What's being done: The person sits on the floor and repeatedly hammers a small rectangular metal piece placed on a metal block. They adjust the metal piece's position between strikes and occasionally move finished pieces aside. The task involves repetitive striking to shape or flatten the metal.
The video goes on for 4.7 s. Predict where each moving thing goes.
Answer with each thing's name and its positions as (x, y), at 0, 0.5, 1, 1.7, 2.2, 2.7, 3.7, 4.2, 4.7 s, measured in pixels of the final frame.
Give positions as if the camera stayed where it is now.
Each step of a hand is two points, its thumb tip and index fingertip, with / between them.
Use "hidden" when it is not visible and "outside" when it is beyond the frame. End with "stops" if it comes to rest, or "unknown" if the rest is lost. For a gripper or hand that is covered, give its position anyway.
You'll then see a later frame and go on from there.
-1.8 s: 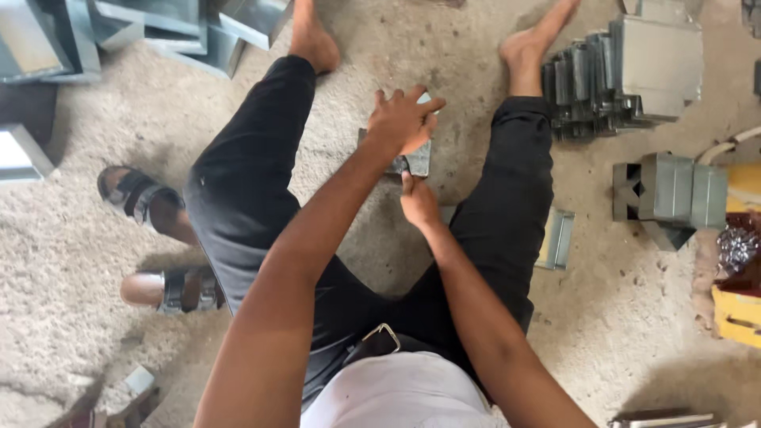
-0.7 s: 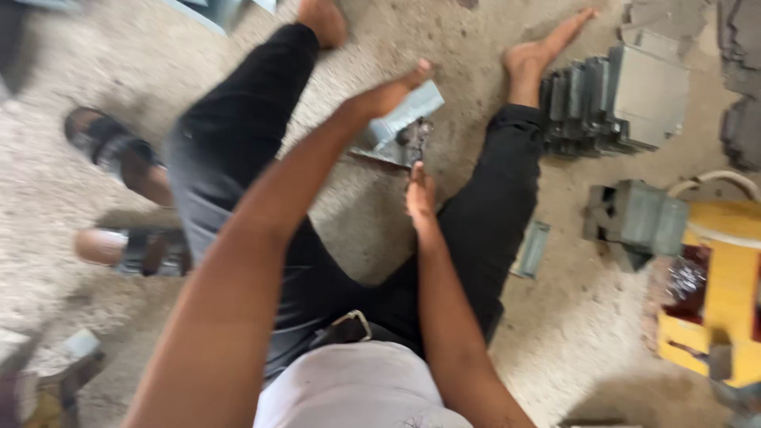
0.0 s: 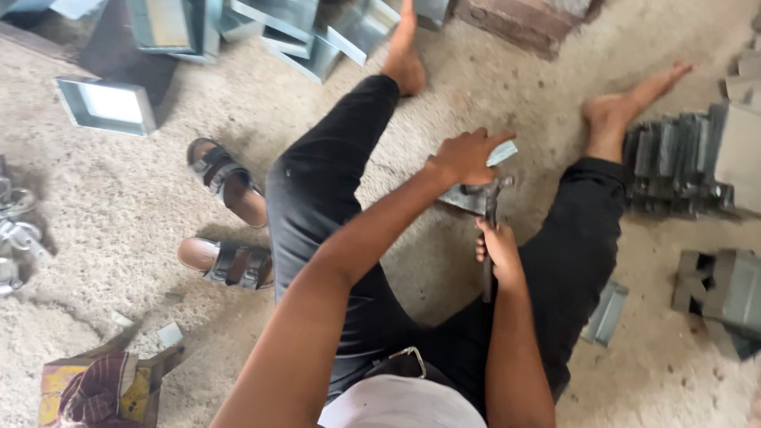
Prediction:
metal hammer: (490, 226) (493, 229) (500, 242) (500, 242) (500, 242) (496, 231) (494, 205) (565, 206) (510, 203)
folded sheet-metal tray: (490, 158) outside hidden hidden hidden hidden hidden hidden hidden
folded sheet-metal tray: hidden hidden hidden (586, 268) (556, 199) (429, 179) (435, 194) (446, 168) (442, 169)
left hand: (491, 172)/(507, 129) (323, 18)/outside (410, 125)/(411, 119) (417, 139)/(417, 130) (445, 134)/(455, 151) (421, 157)/(427, 144) (447, 176)/(466, 168) (464, 167)/(466, 158) (464, 163)/(462, 160)
right hand: (480, 219)/(484, 230) (482, 236)/(485, 224) (605, 291)/(612, 278) (571, 287)/(571, 288) (603, 231)/(591, 223) (479, 223)/(478, 219) (483, 212)/(501, 186) (542, 210)/(582, 187) (501, 197)/(522, 171)

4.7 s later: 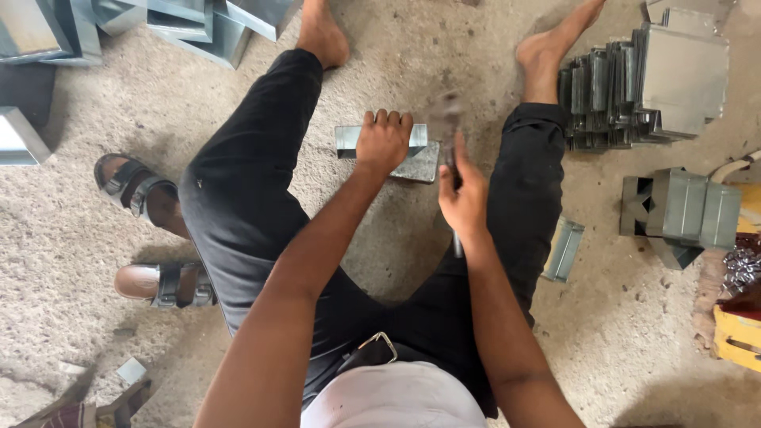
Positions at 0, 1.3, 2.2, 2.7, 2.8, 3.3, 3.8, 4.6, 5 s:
metal hammer: (452, 166) (432, 186) (488, 185) (480, 166) (489, 158) (459, 174) (476, 190) (437, 177) (427, 166)
folded sheet-metal tray: (380, 139) (429, 147) (403, 150) (395, 153) (394, 151) (392, 146) (397, 147) (437, 137) (438, 131)
left hand: (401, 129)/(399, 126) (402, 154)/(392, 128) (414, 142)/(415, 128) (410, 137)/(409, 128) (411, 137)/(410, 129) (412, 135)/(411, 128) (411, 140)/(412, 124) (412, 155)/(404, 134) (409, 151)/(403, 126)
right hand: (443, 162)/(459, 131) (420, 186)/(435, 144) (480, 186)/(509, 149) (469, 164)/(485, 133) (480, 162)/(498, 132) (458, 173)/(467, 150) (467, 186)/(487, 159) (424, 187)/(441, 147) (426, 177)/(434, 140)

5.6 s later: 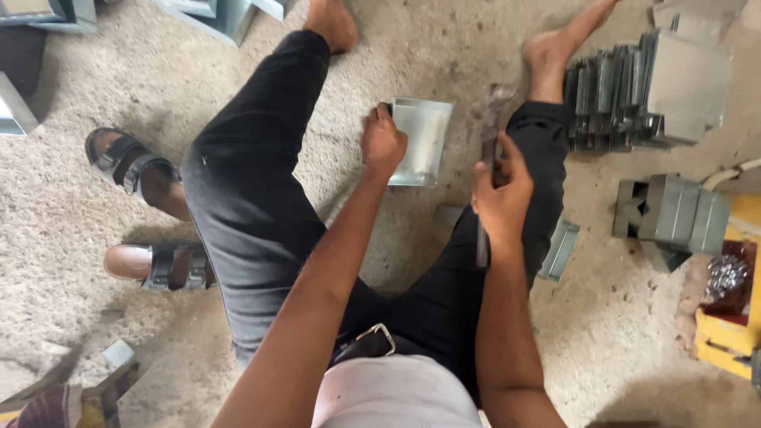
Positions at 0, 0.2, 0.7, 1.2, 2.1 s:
metal hammer: (489, 166) (489, 179) (463, 185) (463, 171) (465, 179)
folded sheet-metal tray: (417, 143) (407, 150) (381, 142) (377, 124) (388, 113)
left hand: (395, 139)/(385, 111) (387, 127)/(390, 104) (341, 98)/(320, 77) (388, 155)/(397, 153) (416, 147)/(402, 141)
right hand: (476, 167)/(496, 137) (479, 174)/(498, 148) (454, 177)/(469, 156) (453, 172)/(477, 149) (455, 175)/(479, 151)

